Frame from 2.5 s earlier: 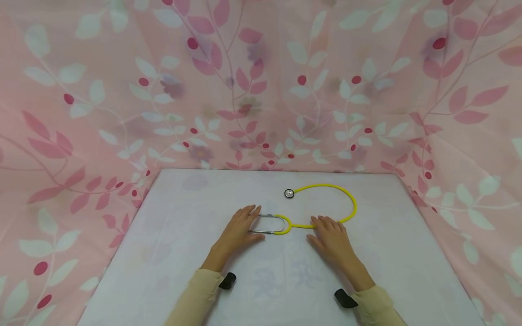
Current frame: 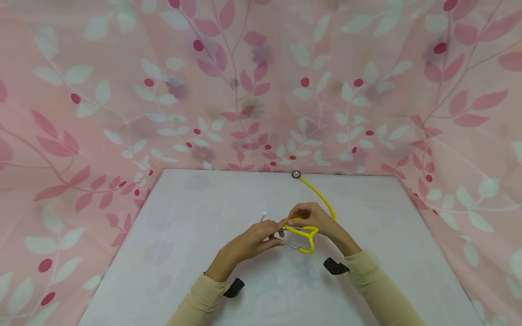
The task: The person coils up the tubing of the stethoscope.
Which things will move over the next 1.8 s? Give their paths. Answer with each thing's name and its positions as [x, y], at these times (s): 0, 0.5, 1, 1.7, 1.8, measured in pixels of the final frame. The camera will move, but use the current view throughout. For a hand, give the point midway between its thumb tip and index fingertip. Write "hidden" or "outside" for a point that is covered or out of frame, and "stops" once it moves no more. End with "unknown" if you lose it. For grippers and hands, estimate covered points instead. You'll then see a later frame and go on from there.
yellow stethoscope: [306, 234] [301, 228] [291, 214] [280, 213] [282, 213]
left hand: [284, 235] [281, 230] [271, 221] [263, 219] [264, 220]
right hand: [287, 223] [281, 220] [277, 234] [287, 248] [285, 247]

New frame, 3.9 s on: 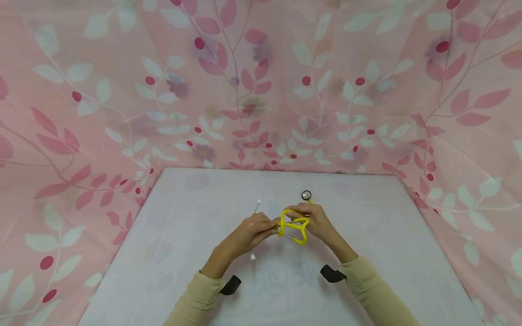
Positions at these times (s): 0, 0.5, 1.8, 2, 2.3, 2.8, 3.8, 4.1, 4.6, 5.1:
yellow stethoscope: [292, 225] [289, 222] [283, 214] [277, 212] [270, 208] [273, 212] [284, 231] stops
left hand: [277, 230] [274, 227] [270, 218] [265, 215] [258, 211] [263, 216] [274, 233] stops
right hand: [285, 214] [282, 222] [274, 242] [276, 246] [281, 250] [284, 242] [285, 222] [288, 217] [289, 212] [287, 216]

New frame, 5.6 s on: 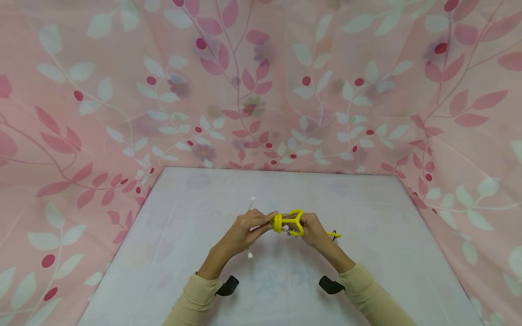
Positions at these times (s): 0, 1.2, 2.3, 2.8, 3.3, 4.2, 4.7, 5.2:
yellow stethoscope: [285, 222] [272, 209] [281, 226] [285, 229] [287, 232] [289, 230] [287, 225] [284, 219]
left hand: [273, 223] [261, 212] [271, 227] [275, 232] [276, 234] [279, 233] [277, 227] [274, 221]
right hand: [284, 223] [281, 239] [287, 226] [287, 216] [290, 215] [291, 219] [289, 228] [283, 228]

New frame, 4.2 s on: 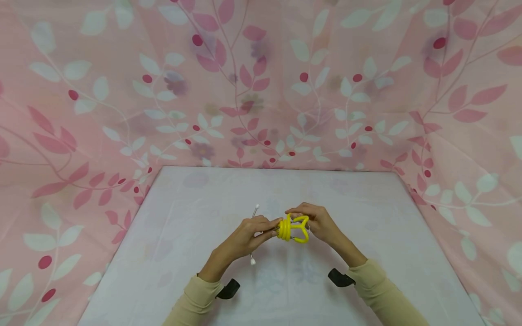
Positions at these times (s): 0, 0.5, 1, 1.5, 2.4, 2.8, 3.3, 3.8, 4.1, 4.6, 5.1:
yellow stethoscope: [288, 228] [286, 223] [283, 217] [275, 209] [274, 212] [276, 215] [276, 215] [278, 216] [279, 216] [282, 215] [283, 214]
left hand: [278, 231] [275, 225] [273, 219] [265, 211] [263, 213] [265, 216] [266, 216] [267, 217] [269, 218] [273, 217] [274, 215]
right hand: [290, 217] [288, 226] [282, 226] [280, 237] [281, 246] [281, 249] [281, 245] [284, 238] [289, 233] [294, 225] [295, 228]

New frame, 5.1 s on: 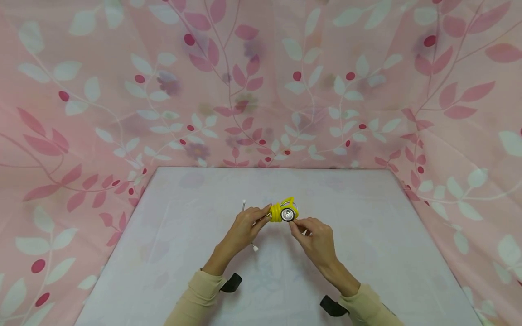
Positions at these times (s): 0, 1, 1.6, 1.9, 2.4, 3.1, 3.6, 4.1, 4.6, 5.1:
yellow stethoscope: [278, 213] [282, 215] [282, 215] [281, 216] [282, 219] [282, 221] [283, 219] [285, 216] [284, 218] [285, 221]
left hand: [269, 214] [272, 217] [272, 216] [272, 217] [272, 220] [272, 221] [265, 224] stops
right hand: [290, 226] [295, 222] [294, 216] [293, 215] [284, 220] [285, 226] [288, 223] stops

